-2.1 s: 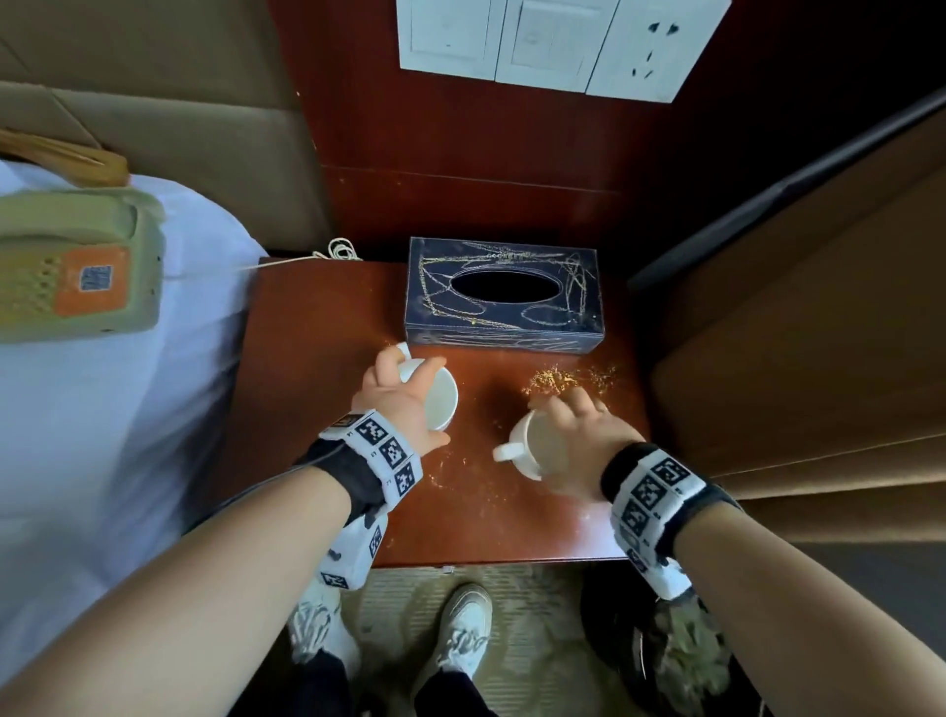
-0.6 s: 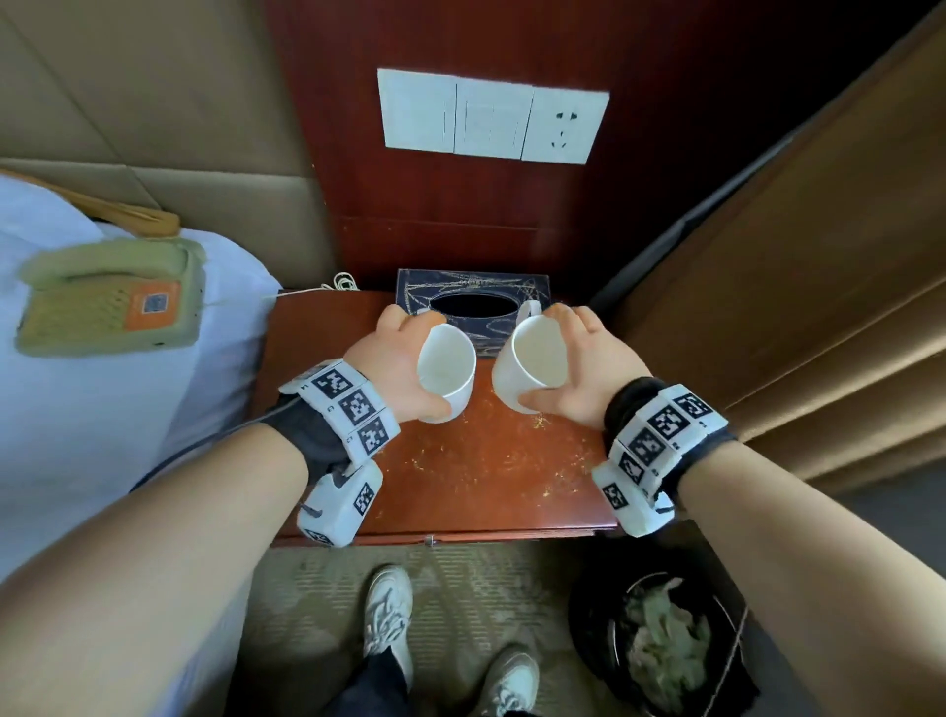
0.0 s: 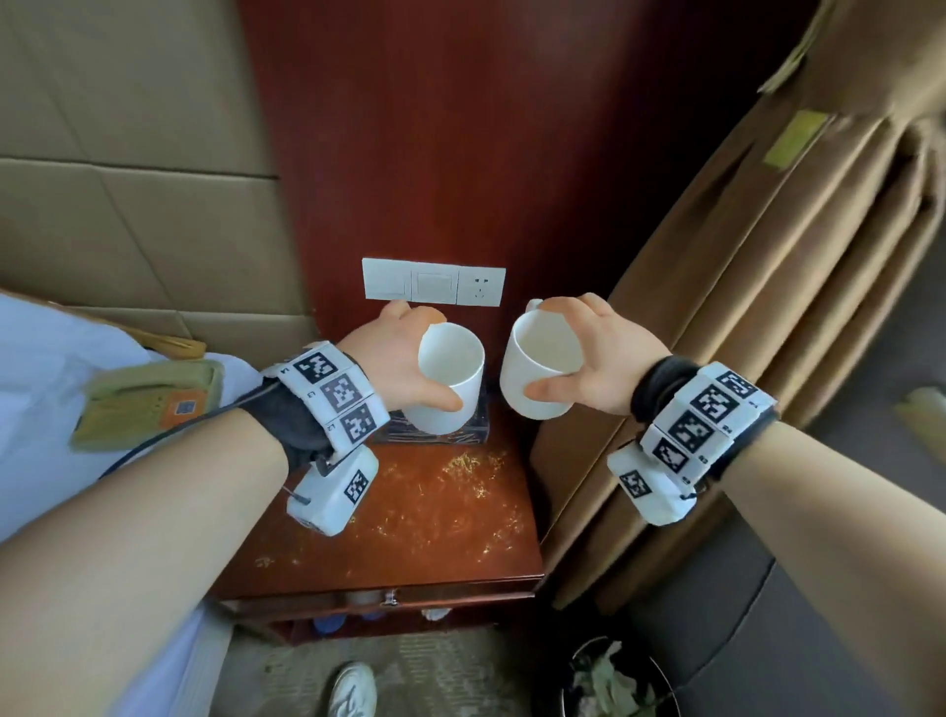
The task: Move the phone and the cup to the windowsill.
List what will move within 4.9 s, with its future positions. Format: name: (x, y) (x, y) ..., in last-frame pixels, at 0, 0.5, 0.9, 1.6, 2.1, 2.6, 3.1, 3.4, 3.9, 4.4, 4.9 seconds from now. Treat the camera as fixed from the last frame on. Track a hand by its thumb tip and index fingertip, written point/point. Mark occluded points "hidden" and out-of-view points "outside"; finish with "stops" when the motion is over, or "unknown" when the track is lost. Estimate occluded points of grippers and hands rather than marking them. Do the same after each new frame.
white mug: (446, 378) (569, 345) (636, 354) (781, 411) outside outside outside outside outside outside outside
white mug: (540, 362) (678, 330) (773, 353) outside outside outside outside outside outside outside outside
left hand: (463, 406)/(446, 323) (607, 377)/(592, 289) (671, 385)/(672, 293) (857, 470)/(853, 341) outside unknown
right hand: (525, 388)/(534, 303) (679, 352)/(707, 253) (768, 370)/(818, 270) outside outside outside outside outside outside outside outside

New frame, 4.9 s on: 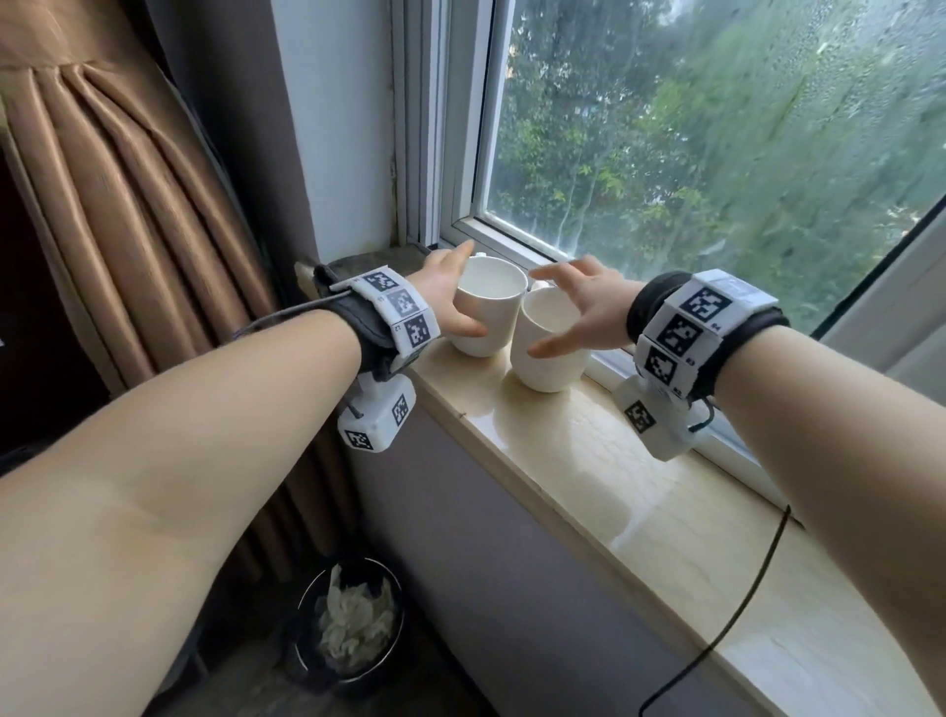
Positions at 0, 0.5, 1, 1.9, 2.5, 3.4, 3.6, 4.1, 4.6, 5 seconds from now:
dark blue patterned tissue box: outside outside outside outside outside outside (186, 428) (546, 518) (632, 539) (684, 557)
left hand: (485, 327)/(464, 241) (171, 358)/(109, 283) outside outside outside outside (104, 513)/(61, 358) (426, 543)/(435, 403) (522, 537)/(526, 410) (552, 531)/(552, 419)
right hand: (524, 350)/(530, 271) (203, 393)/(193, 297) outside (26, 500)/(36, 435) outside (110, 481)/(126, 278) (271, 500)/(321, 306) (625, 621)/(741, 489) (714, 636)/(798, 529) (729, 611)/(817, 497)

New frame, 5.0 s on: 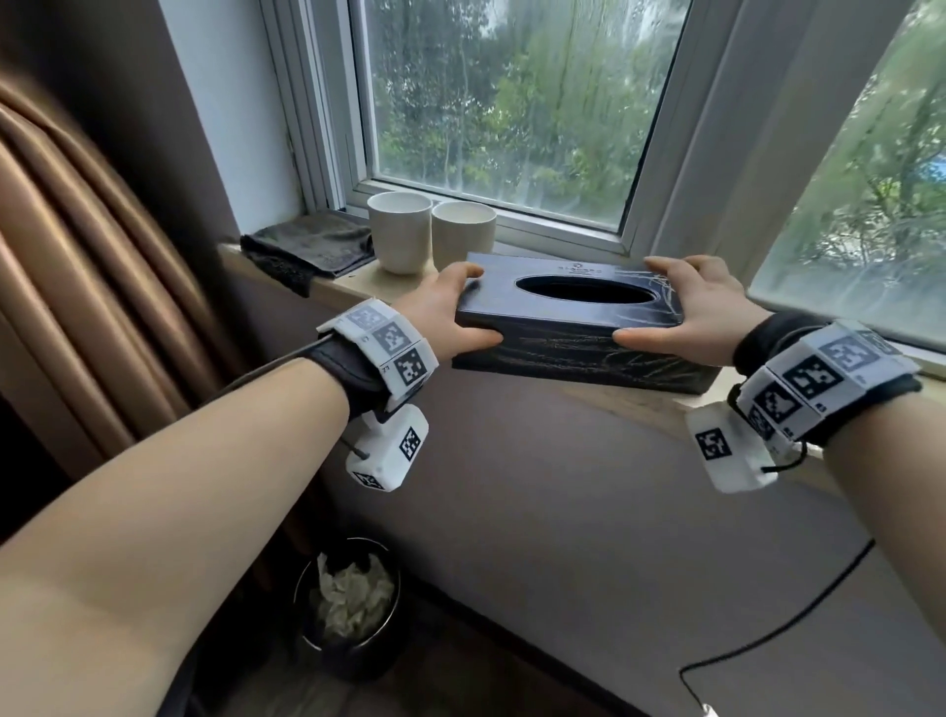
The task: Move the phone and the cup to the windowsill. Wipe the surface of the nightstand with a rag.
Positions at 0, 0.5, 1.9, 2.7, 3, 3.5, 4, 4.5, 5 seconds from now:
dark blue patterned tissue box: (582, 318) (596, 309) (517, 291) hidden hidden hidden hidden hidden hidden
dark grey rag: (307, 247) (307, 247) (307, 247) (306, 235) (281, 240) (46, 350) outside outside outside
left hand: (497, 334)/(477, 269) (507, 315)/(498, 266) (438, 278)/(440, 239) (23, 333)/(44, 309) outside/(21, 304) outside outside outside outside
right hand: (613, 332)/(646, 260) (619, 324)/(659, 260) (476, 270)/(497, 211) (257, 284)/(285, 239) (237, 257)/(272, 261) outside/(10, 283) outside outside outside

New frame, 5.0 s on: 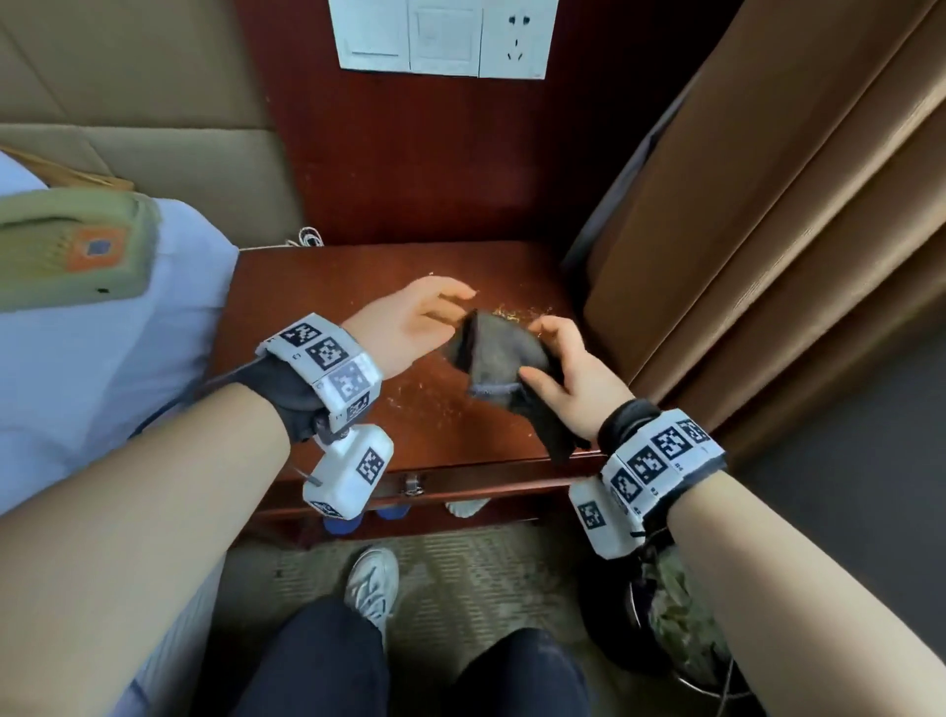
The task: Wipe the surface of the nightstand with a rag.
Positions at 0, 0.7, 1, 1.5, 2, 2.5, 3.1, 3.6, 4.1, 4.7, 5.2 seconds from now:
dark grey rag: (507, 370) (516, 391) (507, 390) (548, 375) (537, 377) (577, 340) (573, 316) (504, 341) (450, 395) (457, 378) (417, 477)
left hand: (446, 330)/(473, 300) (435, 460)/(427, 387) (442, 447)/(434, 387) (442, 448)/(432, 386) (442, 448)/(429, 383) (433, 452)/(412, 368) (433, 453)/(412, 369) (399, 442)/(377, 370) (335, 457)/(312, 392) (322, 484)/(311, 393) (320, 486)/(312, 392)
right hand: (521, 371)/(530, 329) (534, 412)/(519, 377) (523, 417)/(511, 375) (553, 406)/(542, 368) (550, 410)/(534, 377) (589, 363)/(578, 332) (585, 329)/(583, 295) (511, 369)/(516, 331) (478, 388)/(452, 348) (476, 377)/(461, 340) (439, 453)/(401, 446)

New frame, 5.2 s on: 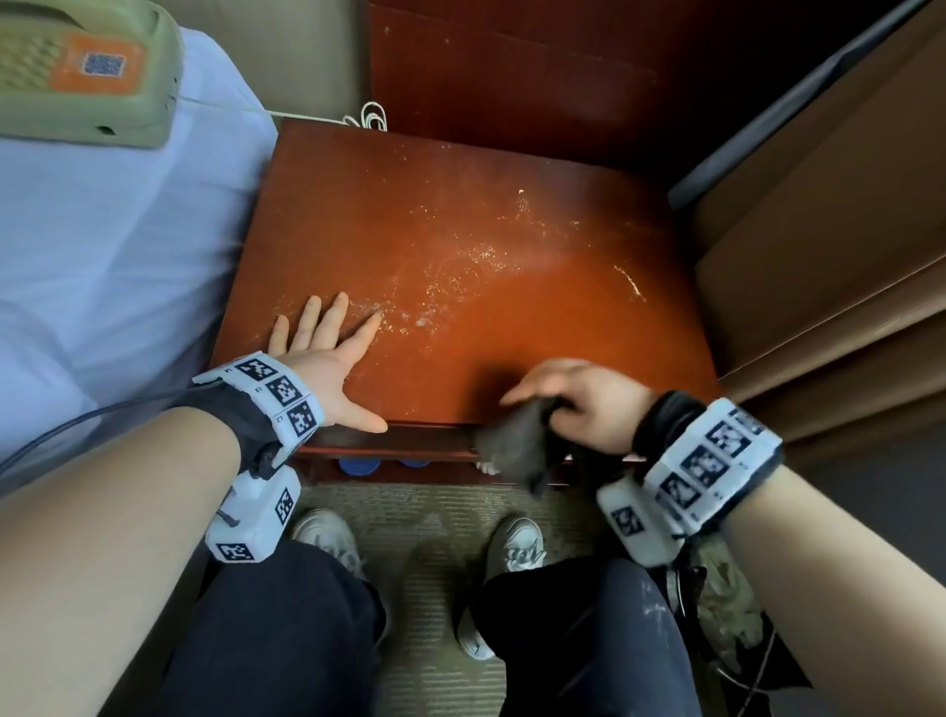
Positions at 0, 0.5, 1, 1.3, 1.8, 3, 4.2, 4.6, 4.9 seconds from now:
dark grey rag: (528, 441) (495, 330) (619, 226) (640, 234) (538, 233) (579, 149) (431, 403) (394, 298) (442, 365)
left hand: (385, 431)/(380, 314) (437, 397)/(414, 297) (477, 392)/(462, 301) (477, 393)/(462, 302) (465, 343)/(450, 250) (464, 335)/(446, 252) (318, 408)/(298, 336) (318, 407)/(298, 333) (311, 413)/(298, 335)
right hand: (557, 415)/(497, 398) (547, 346)/(482, 319) (636, 270)/(606, 209) (663, 281)/(625, 231) (592, 267)/(534, 232) (596, 213)/(581, 150) (486, 398)/(416, 363) (455, 339)/(397, 288) (484, 350)/(426, 326)

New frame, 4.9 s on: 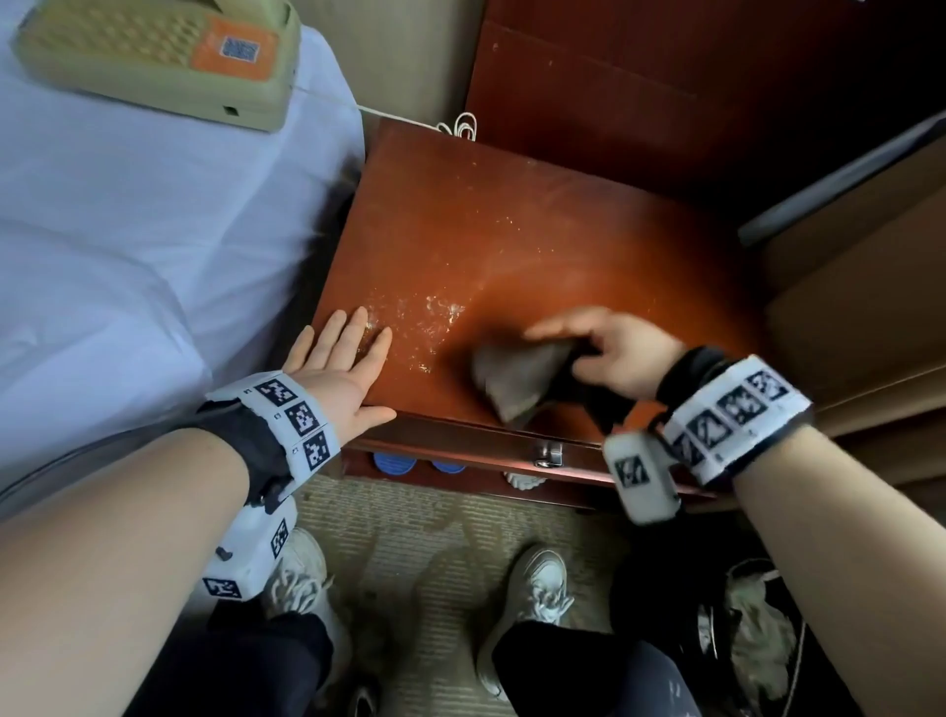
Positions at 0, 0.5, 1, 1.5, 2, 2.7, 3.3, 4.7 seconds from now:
dark grey rag: (532, 375) (557, 295) (453, 400) (397, 428) (332, 372) (444, 439) (560, 282) (507, 268)
left hand: (394, 407)/(387, 328) (394, 407)/(387, 328) (377, 408)/(338, 303) (320, 430)/(275, 315) (285, 433)/(257, 344) (269, 411)/(279, 334) (390, 360)/(360, 284) (370, 329)/(348, 278)
right hand: (577, 366)/(521, 335) (559, 326)/(569, 273) (493, 394)/(433, 363) (444, 411)/(366, 401) (374, 372)/(317, 343) (472, 403)/(419, 406) (596, 267)/(574, 240) (511, 293)/(503, 243)

